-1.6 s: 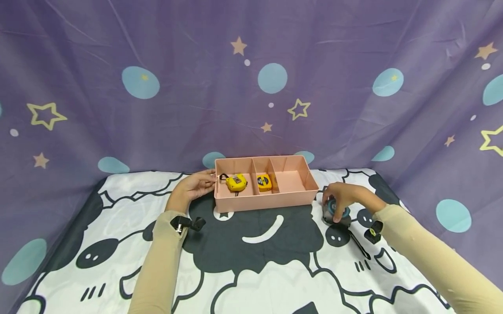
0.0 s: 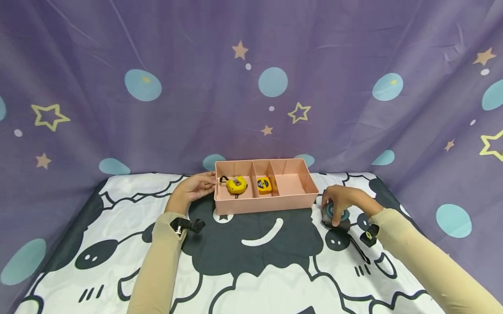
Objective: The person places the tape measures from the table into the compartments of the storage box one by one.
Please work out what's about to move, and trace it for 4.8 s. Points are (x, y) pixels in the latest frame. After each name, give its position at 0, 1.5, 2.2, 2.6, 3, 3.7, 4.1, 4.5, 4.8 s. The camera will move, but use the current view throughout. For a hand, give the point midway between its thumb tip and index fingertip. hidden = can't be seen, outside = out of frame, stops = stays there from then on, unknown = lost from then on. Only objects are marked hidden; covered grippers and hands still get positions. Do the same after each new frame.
dark gray and blue tape measure: (336, 215) (336, 213) (338, 211) (339, 207) (339, 204) (339, 199) (338, 194) (337, 190) (337, 188)
right hand: (322, 216) (325, 214) (325, 212) (325, 209) (325, 206) (326, 202) (326, 196) (326, 193) (326, 190)

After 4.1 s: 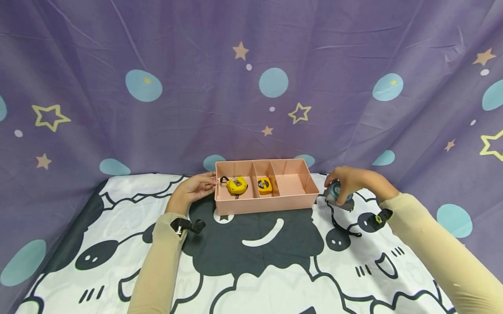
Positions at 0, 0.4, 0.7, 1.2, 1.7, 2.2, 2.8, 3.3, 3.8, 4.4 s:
dark gray and blue tape measure: (339, 194) (337, 190) (338, 188) (336, 183) (335, 179) (333, 174) (332, 168) (331, 160) (331, 153) hidden
right hand: (327, 196) (326, 193) (326, 190) (324, 186) (323, 182) (320, 177) (319, 171) (318, 164) (319, 157) unknown

